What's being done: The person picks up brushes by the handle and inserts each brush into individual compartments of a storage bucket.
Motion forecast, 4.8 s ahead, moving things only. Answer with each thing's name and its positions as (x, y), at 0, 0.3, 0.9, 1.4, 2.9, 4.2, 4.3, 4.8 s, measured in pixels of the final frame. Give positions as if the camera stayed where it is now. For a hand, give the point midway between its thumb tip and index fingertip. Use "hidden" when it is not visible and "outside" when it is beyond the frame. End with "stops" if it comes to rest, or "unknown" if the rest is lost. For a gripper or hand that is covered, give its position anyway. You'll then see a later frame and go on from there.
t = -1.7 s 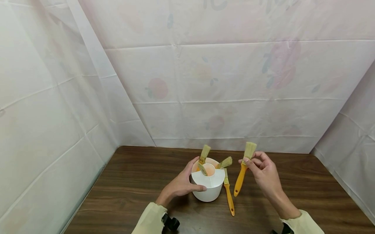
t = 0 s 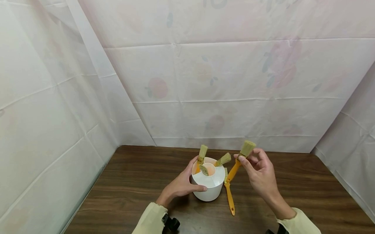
yellow-handled paintbrush: (240, 161) (238, 160) (233, 160) (232, 160) (228, 162) (227, 163) stops
right hand: (238, 156) (236, 156) (231, 155) (229, 156) (223, 161) (222, 163) stops

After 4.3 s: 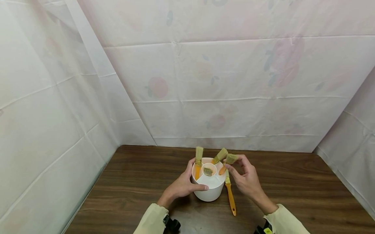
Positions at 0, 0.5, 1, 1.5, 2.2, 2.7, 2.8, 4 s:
yellow-handled paintbrush: (228, 163) (227, 165) (226, 166) (224, 168) (223, 171) (222, 172) (221, 174) (220, 178)
right hand: (223, 163) (222, 166) (220, 168) (220, 170) (217, 173) (216, 175) (215, 176) (225, 179)

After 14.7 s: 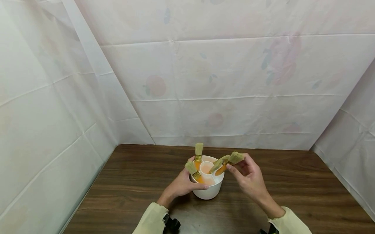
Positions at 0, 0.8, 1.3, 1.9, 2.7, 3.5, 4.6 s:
yellow-handled paintbrush: (229, 163) (227, 165) (227, 167) (226, 170) (225, 171) (224, 172) (221, 175)
right hand: (225, 163) (222, 166) (221, 170) (218, 173) (218, 173) (216, 175) (214, 179)

